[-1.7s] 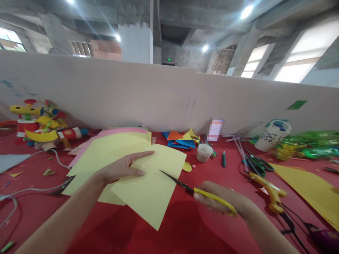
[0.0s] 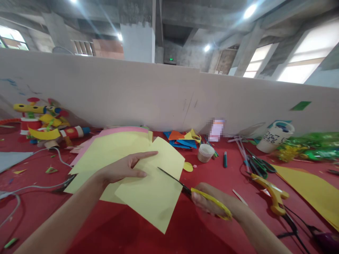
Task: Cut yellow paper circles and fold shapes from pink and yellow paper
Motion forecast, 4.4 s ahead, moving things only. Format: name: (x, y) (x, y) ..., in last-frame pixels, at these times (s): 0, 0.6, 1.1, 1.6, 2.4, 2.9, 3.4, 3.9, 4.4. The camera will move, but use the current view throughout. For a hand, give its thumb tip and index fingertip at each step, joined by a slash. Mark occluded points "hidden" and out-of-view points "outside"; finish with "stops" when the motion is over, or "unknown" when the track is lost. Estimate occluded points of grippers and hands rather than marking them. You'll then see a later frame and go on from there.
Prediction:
yellow-handled scissors: (192, 191) (190, 196) (189, 195) (190, 194) (187, 199) (186, 196) (185, 197) (185, 201) hidden
pale yellow paper sheet: (155, 181) (158, 190) (157, 190) (157, 191) (159, 195) stops
left hand: (148, 176)/(157, 153) (151, 185)/(163, 160) (150, 184)/(161, 159) (149, 183)/(160, 157) (151, 194)/(165, 163) (151, 193)/(164, 160) (152, 192)/(166, 163) (151, 199)/(167, 166) (150, 198)/(166, 166)
right hand: (192, 193)/(204, 206) (191, 199)/(203, 224) (190, 198)/(200, 208) (190, 200)/(201, 212) (189, 202)/(197, 221) (185, 199)/(195, 210) (184, 202)/(194, 221) (183, 209)/(192, 223) unknown

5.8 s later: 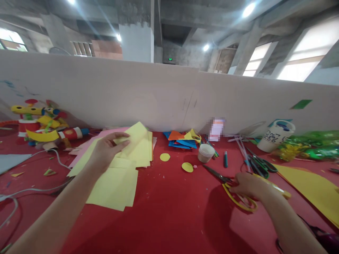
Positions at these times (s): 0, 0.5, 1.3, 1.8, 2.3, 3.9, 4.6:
pale yellow paper sheet: hidden (168, 169) (159, 168) (157, 166) (157, 166) (156, 174) (154, 174)

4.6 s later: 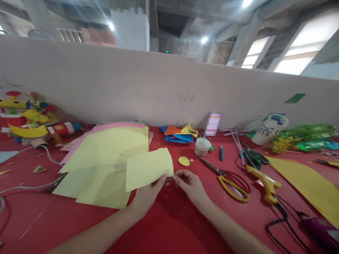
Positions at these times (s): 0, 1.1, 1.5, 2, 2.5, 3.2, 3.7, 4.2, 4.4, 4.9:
pale yellow paper sheet: (150, 169) (172, 170) (171, 213) (168, 204) (168, 205) (169, 207) (169, 207) (169, 208) stops
left hand: (167, 175)/(167, 174) (155, 168)/(169, 171) (159, 167)/(178, 186) (171, 178)/(172, 179) (171, 177)/(173, 181) (170, 177)/(171, 184) (171, 177)/(173, 183) (171, 178)/(171, 185) stops
right hand: (173, 177)/(174, 178) (195, 169)/(197, 170) (189, 188)/(191, 188) (184, 171)/(183, 177) (183, 174)/(182, 177) (182, 178)/(183, 180) (185, 170)/(184, 179) (183, 177)/(183, 180) (184, 178)/(183, 181) (183, 181)/(185, 183)

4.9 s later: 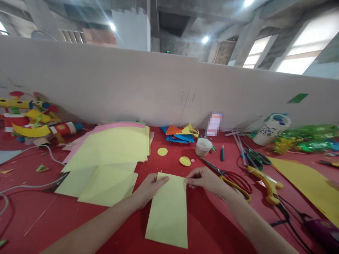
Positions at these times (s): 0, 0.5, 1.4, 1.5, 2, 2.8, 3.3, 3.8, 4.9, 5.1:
pale yellow paper sheet: (168, 209) (168, 208) (168, 209) (168, 209) (167, 210) (167, 213) (159, 228) (169, 222) (172, 223) (172, 224)
left hand: (171, 177)/(172, 186) (171, 177)/(170, 186) (171, 177)/(171, 187) (171, 178)/(171, 187) (172, 178)/(172, 187) (170, 177)/(169, 186) (177, 203)/(176, 203) (173, 183)/(170, 187) (172, 187)/(171, 190) (172, 188)/(170, 192)
right hand: (184, 181)/(186, 183) (184, 182)/(186, 183) (186, 175)/(187, 183) (185, 179)/(186, 183) (184, 182)/(185, 185) (182, 188)/(188, 188) (174, 210)/(180, 206) (173, 184)/(174, 190) (173, 187)/(173, 190) (173, 188)/(173, 191)

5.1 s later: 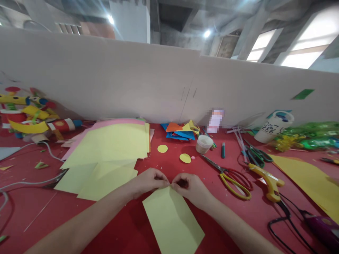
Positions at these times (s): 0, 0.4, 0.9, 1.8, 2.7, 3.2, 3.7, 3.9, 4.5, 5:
pale yellow paper sheet: (172, 220) (174, 219) (174, 218) (173, 219) (173, 213) stops

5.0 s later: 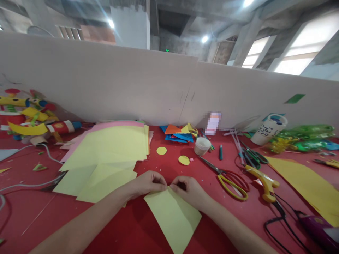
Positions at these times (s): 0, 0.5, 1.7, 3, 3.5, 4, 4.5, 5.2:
left hand: (167, 189)/(167, 191) (167, 189)/(167, 191) (168, 191)/(168, 191) (167, 195)/(168, 194) stops
right hand: (171, 186)/(171, 191) (172, 187)/(171, 189) (171, 187)/(171, 191) (173, 191)/(172, 193) (171, 190)/(173, 196) (172, 193)/(172, 194) stops

